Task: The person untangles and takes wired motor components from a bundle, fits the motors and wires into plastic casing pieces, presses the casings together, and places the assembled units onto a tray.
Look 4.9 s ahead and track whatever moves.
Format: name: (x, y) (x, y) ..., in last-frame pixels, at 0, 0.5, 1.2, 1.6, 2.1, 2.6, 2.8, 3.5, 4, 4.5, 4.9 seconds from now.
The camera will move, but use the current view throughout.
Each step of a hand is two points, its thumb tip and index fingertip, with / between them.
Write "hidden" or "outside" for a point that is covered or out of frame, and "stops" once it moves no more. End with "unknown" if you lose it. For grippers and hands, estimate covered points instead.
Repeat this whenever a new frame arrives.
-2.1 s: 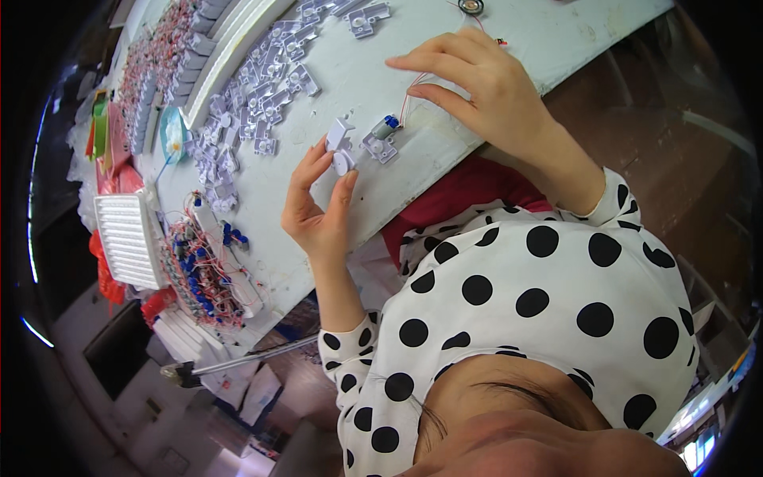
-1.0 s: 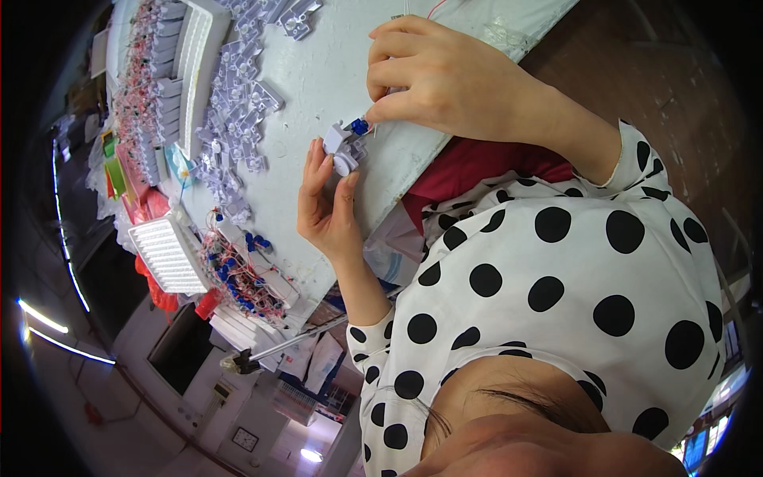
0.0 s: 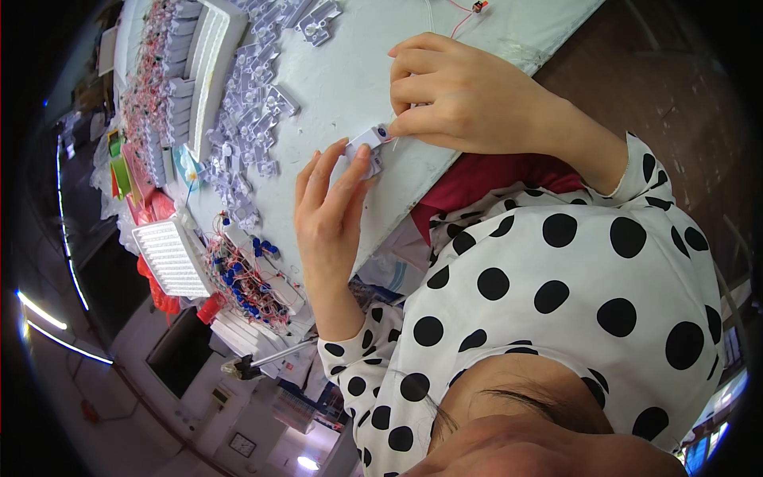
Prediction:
pale lavender plastic casing cover: (364, 145) (362, 147) (358, 111) (305, 91) (219, 72) (69, 157) (64, 142) (97, 112) (110, 108) stops
pale lavender plastic casing base: (371, 165) (371, 160) (363, 126) (311, 101) (228, 76) (73, 157) (68, 142) (102, 112) (116, 109) (124, 105) (123, 108)
small blue-capped motor with wires and speaker: (380, 132) (376, 139) (369, 104) (319, 86) (234, 62) (73, 148) (67, 134) (126, 76) (146, 74) (151, 74) (145, 83)
left hand: (363, 180)/(367, 148) (372, 189)/(365, 156) (368, 146)/(347, 122) (320, 118)/(282, 96) (224, 103)/(179, 83) (53, 173)/(47, 159) unknown
right hand: (415, 131)/(405, 122) (402, 140)/(387, 138) (408, 129)/(368, 120) (338, 96)/(312, 80) (267, 76)/(255, 52) (191, 81)/(156, 48) (201, 60)/(176, 44) (188, 62)/(189, 55) (195, 56)/(195, 53) (198, 53)/(198, 51) (208, 51)/(197, 47)

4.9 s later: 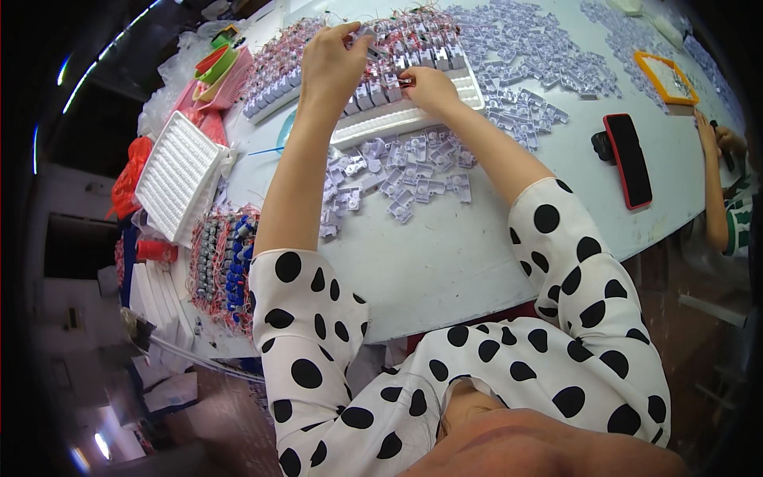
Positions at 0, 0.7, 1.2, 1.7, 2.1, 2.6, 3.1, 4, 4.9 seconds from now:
pale lavender plastic casing cover: (365, 39) (366, 19) (364, 37) (366, 45) (370, 45) (392, 72) (404, 74) hidden hidden
pale lavender plastic casing base: (368, 48) (369, 28) (368, 45) (369, 53) (373, 53) (392, 77) (405, 78) hidden hidden
small blue-capped motor with wires and speaker: (373, 52) (375, 33) (374, 47) (374, 56) (378, 57) (388, 67) hidden hidden hidden
left hand: (367, 38)/(353, 27) (367, 16)/(354, 5) (367, 32)/(350, 21) (366, 43)/(352, 33) (372, 44)/(355, 31) (402, 77)/(388, 64) (412, 79)/(400, 74) (399, 83)/(384, 83) (425, 284)/(423, 263)
right hand: (406, 89)/(400, 77) (408, 66)/(404, 59) (407, 59)/(384, 52) (403, 80)/(396, 77) (383, 65)/(388, 65) (385, 58)/(385, 62) (384, 57)/(384, 59) (471, 111)/(473, 106) (529, 180)/(530, 158)

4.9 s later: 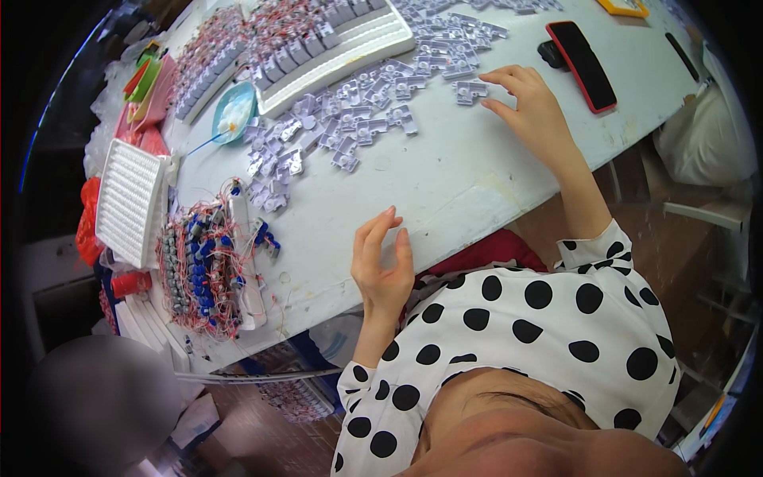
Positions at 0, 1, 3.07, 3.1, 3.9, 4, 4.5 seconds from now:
left hand: (395, 233)/(387, 211) (243, 311)/(226, 301) (260, 274)/(246, 263) (260, 271)/(246, 261) (240, 264)/(237, 252) (240, 264)/(236, 253) (253, 259)/(241, 255)
right hand: (487, 101)/(484, 78) (481, 134)/(470, 102) (315, 248)/(295, 240) (302, 245)/(280, 234) (252, 231)/(250, 226) (250, 233)/(248, 228) (239, 237)/(240, 231)

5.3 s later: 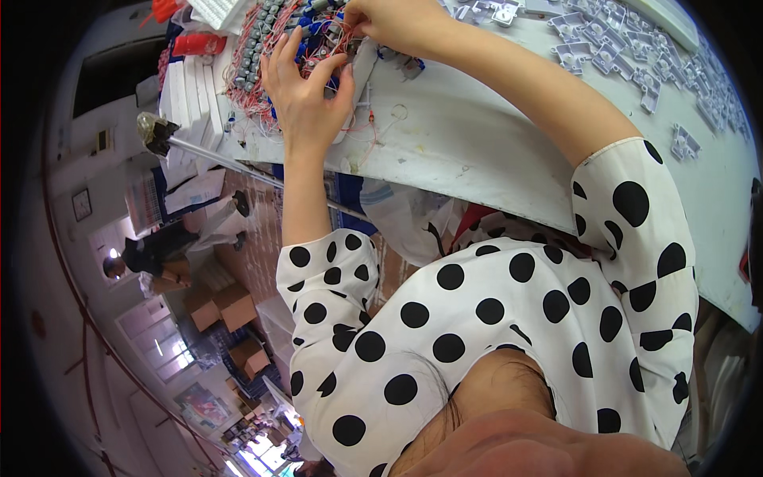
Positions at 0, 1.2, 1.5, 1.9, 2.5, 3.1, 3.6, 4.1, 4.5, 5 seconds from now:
left hand: (344, 68)/(349, 54) (357, 72)/(347, 59) (327, 85)/(327, 73) (316, 72)/(320, 58) (327, 78)/(332, 65) (328, 73)/(321, 73) (333, 60)/(325, 63) (328, 60)/(317, 59) (330, 65)/(335, 66) (336, 49)/(330, 28)
right hand: (366, 25)/(358, 27) (380, 32)/(372, 30) (363, 26)/(363, 25) (345, 13)/(345, 11) (345, 7)/(348, 4) (355, 1)/outside (337, 1)/outside outside outside outside

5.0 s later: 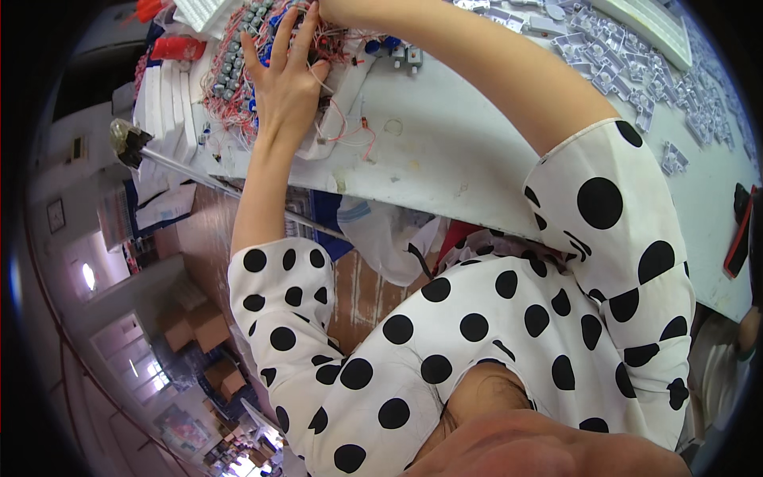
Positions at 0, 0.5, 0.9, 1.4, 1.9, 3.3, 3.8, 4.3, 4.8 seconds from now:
small blue-capped motor with wires and speaker: hidden hidden hidden (341, 34) hidden (591, 129) (753, 236) (619, 201) (599, 200)
left hand: (319, 63)/(316, 40) (319, 69)/(314, 74) (309, 90)/(307, 85) (262, 99)/(246, 92) (399, 197)/(396, 185) (443, 153)/(435, 133) (596, 199)/(612, 179) (593, 202)/(621, 179) (580, 206)/(599, 192)
right hand: (318, 5)/(324, 6) (323, 12)/(325, 9) (328, 29)/(325, 25) (355, 63)/(343, 40) (413, 69)/(360, 54) (595, 150)/(586, 119) unknown

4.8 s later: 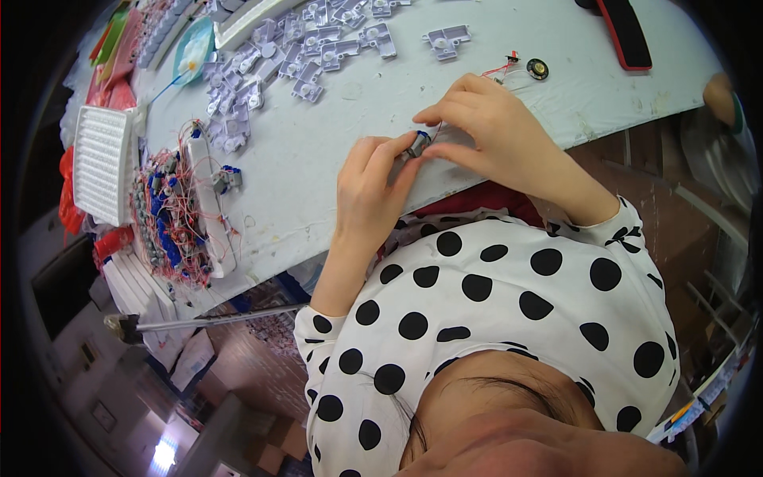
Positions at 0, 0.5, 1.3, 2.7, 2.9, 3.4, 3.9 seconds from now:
small blue-capped motor with wires and speaker: (417, 144) (421, 157) (525, 38) (415, 141) (415, 139) (411, 142) (408, 135)
pale lavender plastic casing base: (447, 42) (447, 42) (447, 42) (405, 153) (406, 151) (401, 155) (397, 147)
pale lavender plastic casing cover: (267, 69) (267, 69) (267, 69) (267, 69) (267, 69) (264, 68) (316, 125)
left hand: (414, 160)/(413, 137) (414, 172)/(410, 151) (408, 77)/(402, 34) (288, 127)/(266, 95) (207, 118)/(196, 103) (267, 77)/(261, 59) (329, 154)/(304, 117)
right hand: (437, 144)/(420, 117) (443, 157)/(425, 137) (532, 68)/(524, 44) (442, 142)/(428, 134) (441, 143)/(429, 133) (439, 145)/(426, 134) (413, 150)/(402, 120)

